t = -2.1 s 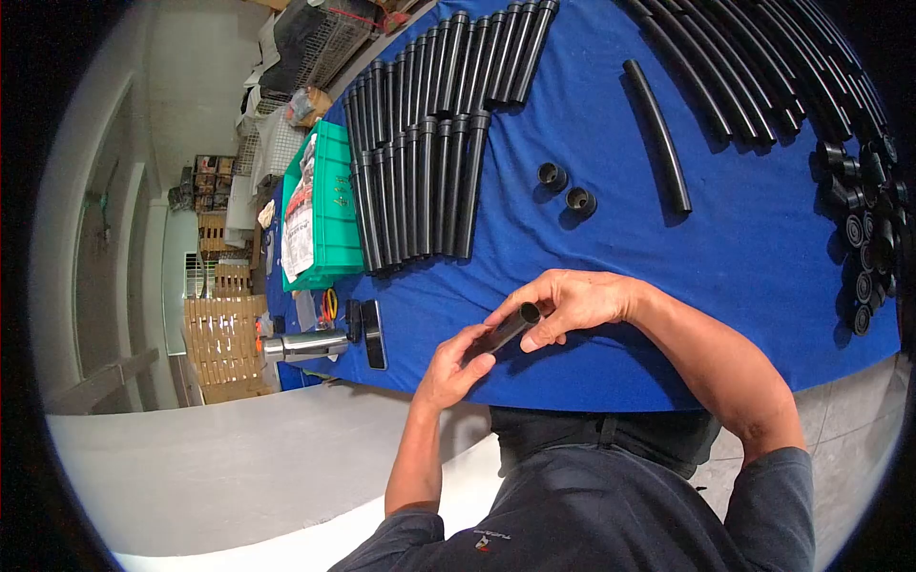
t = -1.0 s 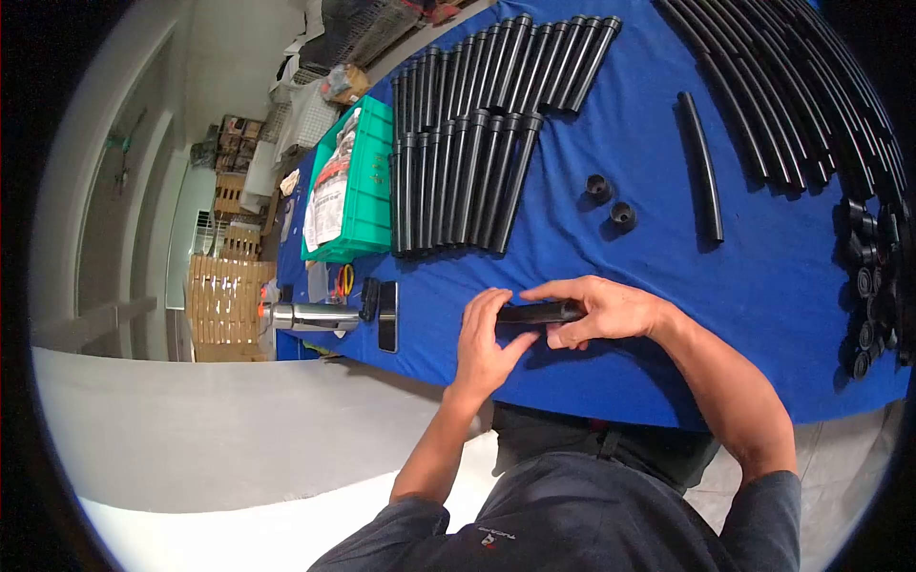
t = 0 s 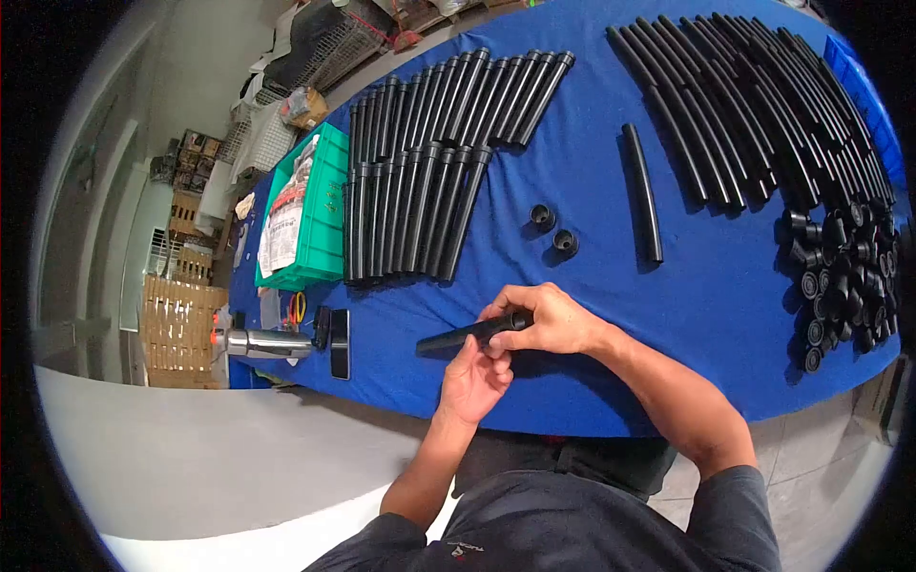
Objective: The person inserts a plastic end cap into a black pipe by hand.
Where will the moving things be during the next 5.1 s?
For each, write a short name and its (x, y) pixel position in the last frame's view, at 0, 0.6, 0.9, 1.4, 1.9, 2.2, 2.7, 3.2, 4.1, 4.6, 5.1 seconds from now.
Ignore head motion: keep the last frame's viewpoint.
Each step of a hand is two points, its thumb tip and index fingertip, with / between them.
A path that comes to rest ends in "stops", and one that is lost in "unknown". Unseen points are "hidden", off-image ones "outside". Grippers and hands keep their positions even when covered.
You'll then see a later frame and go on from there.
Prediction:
black plastic pipe: (471, 335) (469, 346) (472, 361) (467, 332) (432, 329) stops
black plastic end cap: (565, 242) (565, 242) (565, 242) (565, 242) (564, 243) (529, 289) (508, 305) (507, 309) (512, 318) (515, 327) (508, 325)
left hand: (464, 339)/(496, 327) (469, 366)/(463, 354) (474, 378)/(472, 364) (479, 363)/(494, 355) (462, 324)/(455, 302) (459, 328)/(460, 301) (459, 322)/(464, 302) (464, 320)/(471, 301) (449, 324)/(466, 298) (430, 325)/(441, 313) (427, 323)/(437, 310)
right hand: (497, 343)/(497, 319) (494, 347)/(470, 324) (502, 365)/(469, 340) (492, 333)/(489, 313) (558, 259)/(577, 234) (528, 306)/(535, 283) (503, 323)/(497, 294) (506, 324)/(495, 298) (493, 337)/(498, 312) (498, 342)/(502, 320) (490, 340)/(491, 317)

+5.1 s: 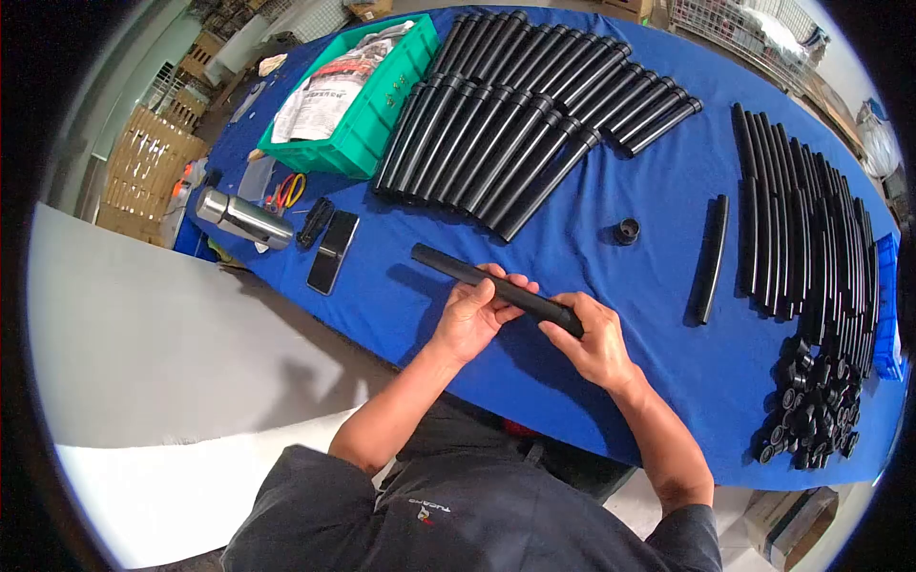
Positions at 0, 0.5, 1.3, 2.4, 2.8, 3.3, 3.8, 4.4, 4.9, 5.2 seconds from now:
black plastic pipe: (491, 285) (499, 288) (499, 290) (512, 289) stops
right hand: (546, 328)/(555, 305) (550, 331)/(566, 281) (553, 329)/(556, 316) (552, 330)/(560, 305) (559, 330)/(566, 320) (555, 331)/(566, 311) (554, 330)/(560, 311) (557, 331)/(561, 311) (550, 335)/(561, 317) (550, 334)/(561, 309)

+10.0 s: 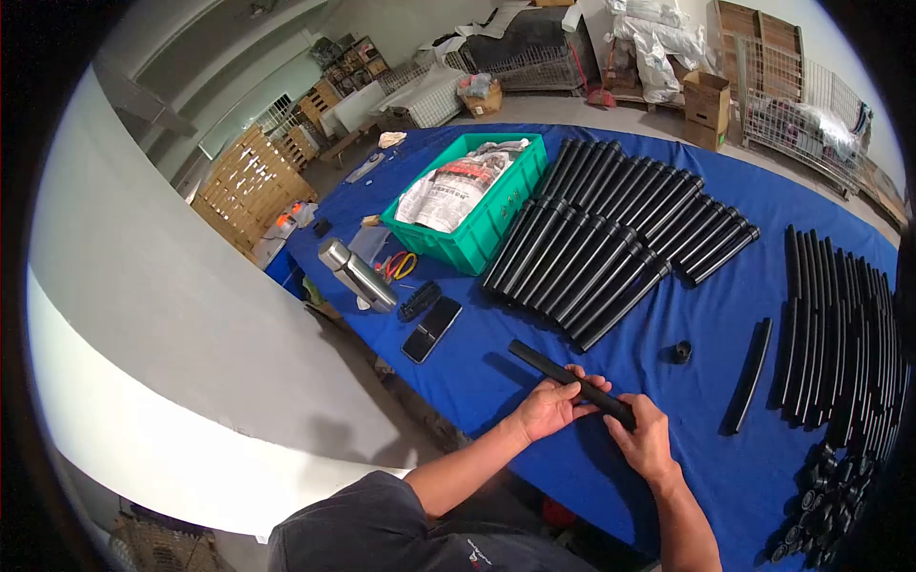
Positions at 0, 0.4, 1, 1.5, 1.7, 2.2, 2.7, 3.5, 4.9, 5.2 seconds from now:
black plastic pipe: (570, 380) (575, 380) (574, 380) (576, 382) (577, 381) (585, 385) stops

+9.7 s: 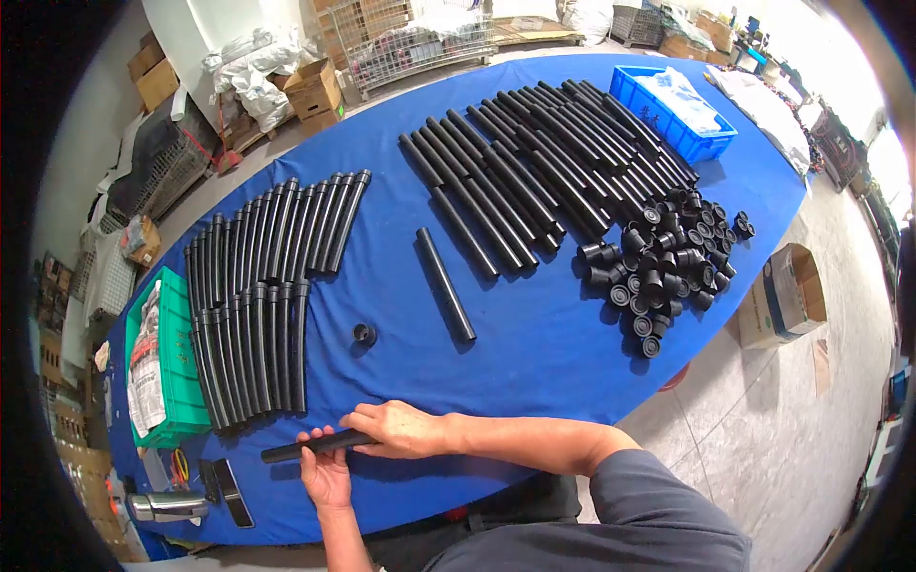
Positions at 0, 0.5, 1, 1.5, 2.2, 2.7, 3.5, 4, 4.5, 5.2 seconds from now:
black plastic pipe: (316, 446) (319, 444) (319, 443) (317, 444) (317, 443) (307, 446) (266, 361) (277, 223) stops
black plastic end cap: (365, 436) (367, 433) (370, 429) (369, 430) (369, 431) (350, 432) (281, 305) (288, 183) (288, 183) (301, 180)
left hand: (302, 449)/(301, 434) (303, 448)/(303, 433) (305, 449)/(304, 433) (304, 445)/(305, 431) (305, 448)/(305, 431) (314, 448)/(314, 428) (274, 382)/(256, 364) (297, 223)/(285, 222) (297, 225)/(284, 214) (442, 271)/(429, 250)
right hand: (363, 450)/(357, 431) (363, 451)/(361, 429) (364, 449)/(377, 439) (361, 448)/(355, 428) (363, 449)/(370, 436) (352, 439)/(348, 425) (350, 426)/(344, 385) (355, 424)/(349, 402) (355, 424)/(353, 408) (363, 433)/(361, 418)

